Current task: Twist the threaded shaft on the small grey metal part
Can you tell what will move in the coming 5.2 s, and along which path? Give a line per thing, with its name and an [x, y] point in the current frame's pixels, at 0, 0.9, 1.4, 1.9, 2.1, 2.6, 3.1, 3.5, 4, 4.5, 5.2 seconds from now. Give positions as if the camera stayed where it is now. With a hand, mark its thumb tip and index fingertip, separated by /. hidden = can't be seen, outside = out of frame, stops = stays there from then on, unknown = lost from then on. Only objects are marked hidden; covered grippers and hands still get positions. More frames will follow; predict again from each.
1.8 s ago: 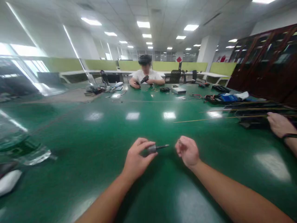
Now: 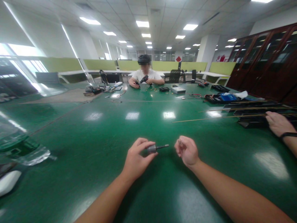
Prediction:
small grey metal part with threaded shaft: [155, 148] [155, 148] [155, 148] [155, 148] [155, 148] [155, 148] [155, 148] [155, 148] [155, 148] [156, 149] [159, 152]
left hand: [155, 152]/[156, 145] [155, 152]/[156, 145] [155, 152]/[156, 145] [155, 152]/[156, 145] [155, 152]/[156, 145] [155, 152]/[156, 145] [155, 152]/[156, 145] [155, 152]/[156, 145] [156, 152]/[156, 145] [156, 153]/[157, 146] [157, 155]/[163, 148]
right hand: [180, 138]/[181, 147] [180, 138]/[181, 147] [180, 138]/[182, 147] [180, 138]/[181, 147] [180, 138]/[181, 148] [180, 138]/[181, 148] [176, 139]/[178, 149] [176, 140]/[178, 149] [172, 143]/[175, 148] [168, 146]/[170, 149] [160, 157]/[160, 155]

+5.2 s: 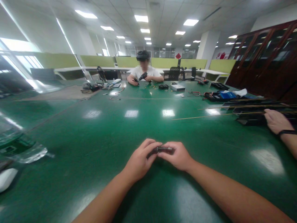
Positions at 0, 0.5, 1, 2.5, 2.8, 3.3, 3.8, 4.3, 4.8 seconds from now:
left hand: [156, 153]/[162, 146] [157, 155]/[160, 149] [157, 152]/[157, 147] [155, 156]/[155, 151] stops
right hand: [158, 155]/[159, 152] [160, 154]/[160, 148] [160, 152]/[160, 148] [159, 156]/[157, 151] [158, 155]/[157, 150] [173, 151]/[172, 149] [165, 154]/[165, 153] [161, 154]/[160, 152] [161, 156]/[158, 151]

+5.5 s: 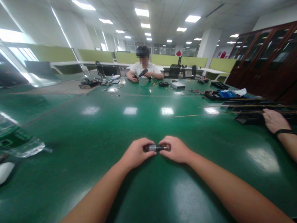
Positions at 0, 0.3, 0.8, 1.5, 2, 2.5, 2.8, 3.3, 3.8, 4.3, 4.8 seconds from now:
left hand: [155, 153]/[155, 147] [157, 153]/[158, 147] [151, 148]/[151, 142] [153, 149]/[153, 144] [157, 152]/[158, 147] [156, 151]/[156, 146] [155, 151]/[155, 145] [158, 153]/[159, 148] [156, 150]/[155, 144] [154, 150]/[154, 144] [150, 153]/[150, 148]
right hand: [162, 152]/[159, 147] [159, 151]/[158, 149] [170, 145]/[169, 142] [166, 147]/[164, 146] [161, 151]/[159, 149] [171, 148]/[170, 146] [163, 148]/[161, 148] [162, 153]/[157, 137] [172, 133]/[179, 142] [165, 149]/[164, 144] [158, 151]/[158, 150]

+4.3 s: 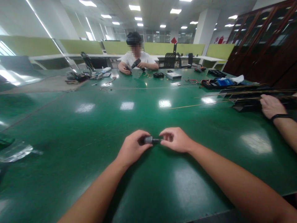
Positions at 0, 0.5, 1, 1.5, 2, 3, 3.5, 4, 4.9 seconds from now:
left hand: [150, 144]/[150, 138] [146, 147]/[146, 142] stops
right hand: [162, 142]/[160, 138] [155, 145]/[155, 144] [155, 147]/[155, 143] [155, 146]/[154, 142] [153, 146]/[153, 141] [154, 145]/[153, 142] [155, 145]/[154, 142] [154, 145]/[154, 143] [157, 145]/[157, 143]

